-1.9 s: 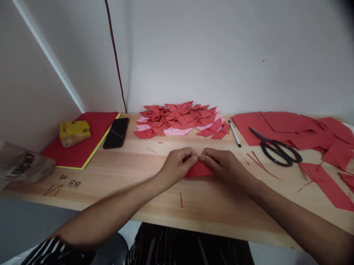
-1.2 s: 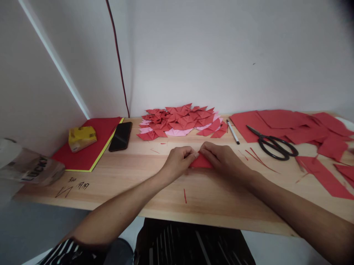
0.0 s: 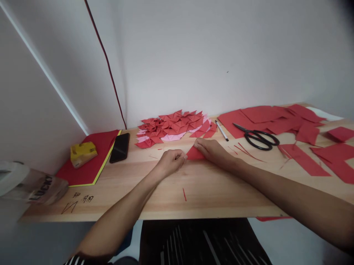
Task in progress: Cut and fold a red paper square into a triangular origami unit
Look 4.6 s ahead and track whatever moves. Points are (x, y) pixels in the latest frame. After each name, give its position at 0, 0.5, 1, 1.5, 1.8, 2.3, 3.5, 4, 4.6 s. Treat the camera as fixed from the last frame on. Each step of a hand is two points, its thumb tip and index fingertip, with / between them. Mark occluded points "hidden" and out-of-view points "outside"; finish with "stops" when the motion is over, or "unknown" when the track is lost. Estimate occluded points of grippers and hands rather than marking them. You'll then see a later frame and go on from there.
red folded paper triangle: (195, 153) (195, 153) (196, 154) (197, 154) (197, 154) (195, 154) (197, 160) (198, 160) (195, 158)
left hand: (188, 157)/(183, 165) (189, 157)/(184, 165) (190, 157)/(184, 165) (190, 157)/(186, 165) (190, 157)/(186, 164) (190, 157)/(186, 164) (196, 153)/(192, 157) (198, 156)/(192, 161) (193, 152)/(190, 157)
right hand: (196, 145)/(201, 151) (195, 145)/(200, 150) (195, 145)/(200, 151) (195, 145)/(199, 151) (195, 146)/(197, 151) (194, 146)/(196, 149) (195, 149)/(204, 154) stops

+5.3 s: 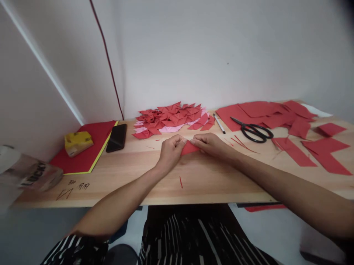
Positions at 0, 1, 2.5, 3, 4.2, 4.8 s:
red folded paper triangle: (190, 148) (189, 149) (191, 137) (192, 138) (194, 141) (188, 140)
right hand: (191, 141)/(202, 147) (189, 142)/(202, 150) (189, 127)/(185, 133) (191, 131)/(185, 133) (192, 132)/(190, 134) (192, 135)/(188, 133)

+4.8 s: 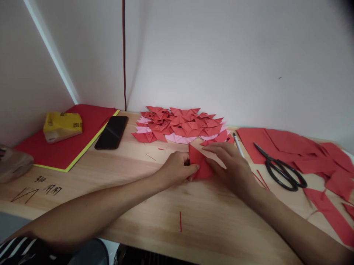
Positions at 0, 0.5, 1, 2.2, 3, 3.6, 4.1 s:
red folded paper triangle: (201, 163) (191, 156) (196, 160) (194, 161) (193, 161) (194, 159) (196, 162)
left hand: (197, 168)/(195, 173) (194, 161)/(194, 165) (199, 168)/(187, 176) (189, 164)/(184, 167) (186, 163)/(184, 166) (189, 173)/(190, 170) (187, 177)/(191, 167)
right hand: (209, 159)/(204, 154) (201, 170)/(193, 166) (204, 173)/(195, 171) (196, 162)/(205, 168) (195, 161)/(205, 167) (196, 161)/(205, 167) (205, 163)/(200, 160)

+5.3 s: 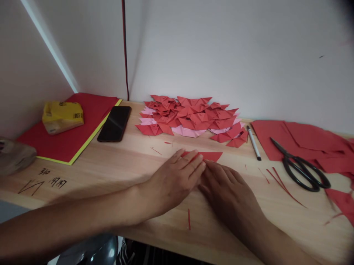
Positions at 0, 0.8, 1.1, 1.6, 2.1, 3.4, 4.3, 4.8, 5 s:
red folded paper triangle: (205, 157) (199, 155) (198, 156) (199, 156) (202, 160) (200, 159) (196, 157) (197, 159) (198, 159)
left hand: (193, 178)/(202, 165) (196, 182)/(202, 166) (195, 177)/(202, 165) (192, 175)/(199, 168) (192, 177)/(197, 170) (192, 176)/(198, 170) (197, 178)/(197, 168) (186, 173)/(188, 171) (186, 171)/(186, 172)
right hand: (202, 182)/(202, 167) (207, 181)/(203, 159) (203, 179)/(200, 158) (204, 184)/(199, 163) (214, 181)/(215, 163) (206, 188)/(203, 170) (199, 180)/(195, 159) (211, 176)/(206, 161) (212, 173)/(207, 161)

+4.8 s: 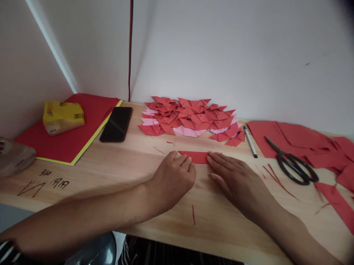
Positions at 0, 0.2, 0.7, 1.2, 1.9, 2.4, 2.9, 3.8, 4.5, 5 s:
left hand: (190, 171)/(191, 169) (190, 169)/(189, 169) (197, 165)/(194, 159) (196, 163)/(195, 161) (197, 166)/(195, 171) (201, 170)/(198, 172) (203, 172)/(199, 176) (204, 174)/(199, 177) (202, 174)/(201, 176) (199, 179)/(200, 177)
right hand: (213, 173)/(208, 159) (214, 170)/(208, 159) (206, 164)/(207, 157) (208, 164)/(211, 165) (209, 173)/(207, 173) (208, 171)/(209, 175) (213, 169)/(212, 173) (208, 173)/(212, 178) stops

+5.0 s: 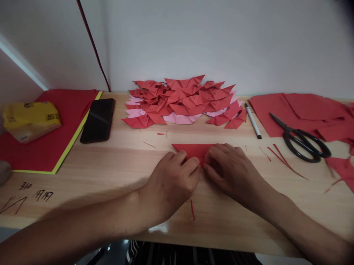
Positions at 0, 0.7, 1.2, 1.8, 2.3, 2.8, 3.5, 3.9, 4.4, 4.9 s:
left hand: (194, 172)/(196, 170) (192, 174)/(196, 169) (191, 177)/(192, 172) (192, 177)/(192, 174) (196, 177)/(194, 177) (195, 174)/(194, 174) (194, 173)/(200, 168) stops
right hand: (208, 164)/(211, 167) (213, 181)/(200, 163) (209, 183)/(203, 164) (209, 185)/(203, 168) (213, 183)/(203, 175) (213, 183)/(206, 170) (207, 179)/(205, 169) (208, 177)/(210, 173) (207, 160)/(216, 171) (208, 165)/(212, 173)

